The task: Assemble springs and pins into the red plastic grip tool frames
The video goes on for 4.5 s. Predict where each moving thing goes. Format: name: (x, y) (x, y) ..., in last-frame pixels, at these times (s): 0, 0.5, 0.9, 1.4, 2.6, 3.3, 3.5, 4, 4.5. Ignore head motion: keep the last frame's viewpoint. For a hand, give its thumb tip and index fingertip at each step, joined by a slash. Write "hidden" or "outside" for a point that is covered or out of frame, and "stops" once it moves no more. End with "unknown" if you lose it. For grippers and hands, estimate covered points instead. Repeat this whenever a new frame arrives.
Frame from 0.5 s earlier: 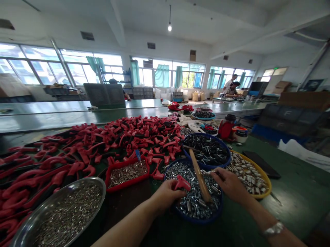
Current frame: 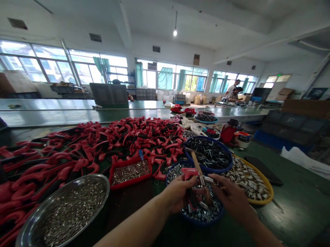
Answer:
red and black grip handle with adjuster socket: (189, 180) (188, 183) (182, 182) (169, 192) (161, 215) (148, 228) (148, 225) (147, 223) (152, 219)
steel coil spring: (208, 180) (216, 177) (204, 189) (182, 192) (170, 189) (157, 212) (147, 203) hidden hidden
left hand: (199, 177)/(197, 176) (196, 179)/(196, 183) (193, 180)/(188, 180) (176, 189)/(175, 189) (161, 198)/(167, 206) (147, 208)/(153, 227) (146, 206)/(151, 224) (148, 202)/(153, 220) (151, 197)/(157, 211)
right hand: (214, 185)/(209, 177) (214, 186)/(213, 177) (210, 188)/(207, 184) (185, 196)/(184, 190) (172, 193)/(170, 183) (183, 189)/(180, 186) (196, 175)/(192, 179) (194, 176)/(193, 179) (158, 206)/(151, 201)

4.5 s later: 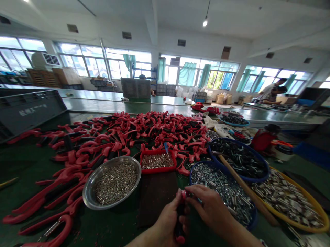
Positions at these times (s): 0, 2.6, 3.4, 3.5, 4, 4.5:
red and black grip handle with adjuster socket: (181, 207) (143, 198) (151, 198) (149, 198) (150, 198) (152, 199)
steel coil spring: hidden (148, 181) (151, 184) (149, 187) (150, 188) (154, 188)
left hand: (180, 188)/(187, 202) (148, 205)/(153, 204) (158, 194)/(161, 197) (155, 191)/(159, 197) (155, 191)/(160, 197) (159, 193)/(162, 199)
right hand: (189, 198)/(182, 192) (157, 216)/(148, 209) (167, 184)/(171, 211) (164, 189)/(167, 208) (164, 191)/(166, 205) (161, 199)/(164, 209)

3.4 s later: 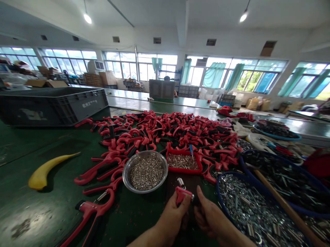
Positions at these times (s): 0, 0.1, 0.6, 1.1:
right hand: (197, 187)/(202, 215) (195, 191)/(196, 211) (195, 193)/(194, 208) (194, 200)/(193, 210)

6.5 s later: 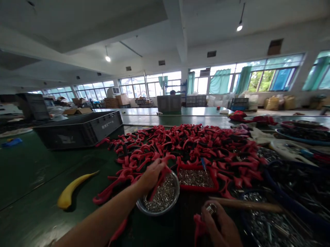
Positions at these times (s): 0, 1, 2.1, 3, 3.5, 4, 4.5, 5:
red and black grip handle with adjuster socket: (200, 224) outside outside outside (199, 246) (201, 234) (197, 233) (197, 233)
red hooked grip handle: (162, 172) (189, 224) (195, 239) (200, 242) (197, 212) (201, 209) (192, 214) (192, 214)
steel coil spring: (211, 209) (206, 232) outside outside (205, 224) stops
left hand: (164, 160)/(167, 166) (191, 226)/(198, 221) (190, 232)/outside (199, 229)/outside outside/(191, 207) outside/(196, 203) (187, 176)/(185, 172) (188, 175)/(185, 171)
right hand: (203, 206)/(201, 209) (200, 236)/(199, 235) outside outside/(189, 243) (201, 223)/(196, 227) (195, 175)/(196, 170) (198, 176)/(199, 173) (198, 177)/(199, 178)

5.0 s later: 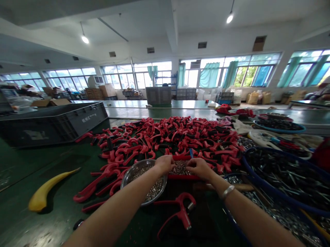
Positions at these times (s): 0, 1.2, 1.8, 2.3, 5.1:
red and black grip handle with adjuster socket: (183, 215) (184, 214) (184, 212) (184, 213) (185, 222)
red hooked grip handle: (178, 200) (187, 194) (184, 192) (183, 192) (184, 206)
steel coil spring: (190, 206) (190, 204) (188, 200) (188, 201) (192, 213)
wooden-handled hammer: (240, 187) (240, 187) (240, 187) (240, 187) (267, 201)
left hand: (175, 165)/(173, 162) (184, 200)/(185, 197) (180, 196)/(179, 195) (190, 222)/(182, 202) (176, 229)/(186, 212)
right hand: (185, 166)/(186, 167) (193, 197)/(198, 203) (195, 186)/(195, 187) (191, 189)/(194, 195) (258, 200)/(264, 185)

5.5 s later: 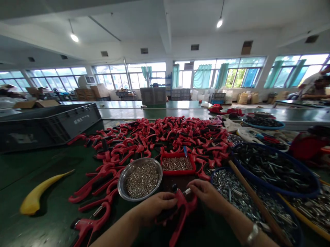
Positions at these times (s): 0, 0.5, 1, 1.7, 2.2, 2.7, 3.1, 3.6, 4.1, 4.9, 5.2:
steel coil spring: (187, 192) (181, 190) (180, 190) (179, 190) (179, 189) (179, 190) (179, 190) hidden hidden hidden hidden
small blue-handled tool: (185, 152) (185, 152) (188, 144) (193, 182) (192, 177) (194, 177) (191, 147) (177, 150) stops
left hand: (179, 199)/(182, 202) (173, 198)/(174, 189) (176, 196)/(177, 194) (171, 195)/(174, 190) (170, 192)/(174, 190) (168, 191)/(174, 190) (153, 185)/(155, 180) (144, 179)/(146, 179) (144, 176)/(146, 175) (147, 176)/(148, 176) (149, 176)/(150, 176)
right hand: (187, 185)/(184, 188) (185, 161)/(186, 161) (185, 148)/(187, 147) (184, 186)/(189, 182) (182, 182)/(188, 179) (185, 182)/(191, 181) (186, 151)/(188, 151) (153, 175)/(155, 172) (149, 176)/(151, 174) (148, 175)/(150, 176) (150, 173)/(152, 174)

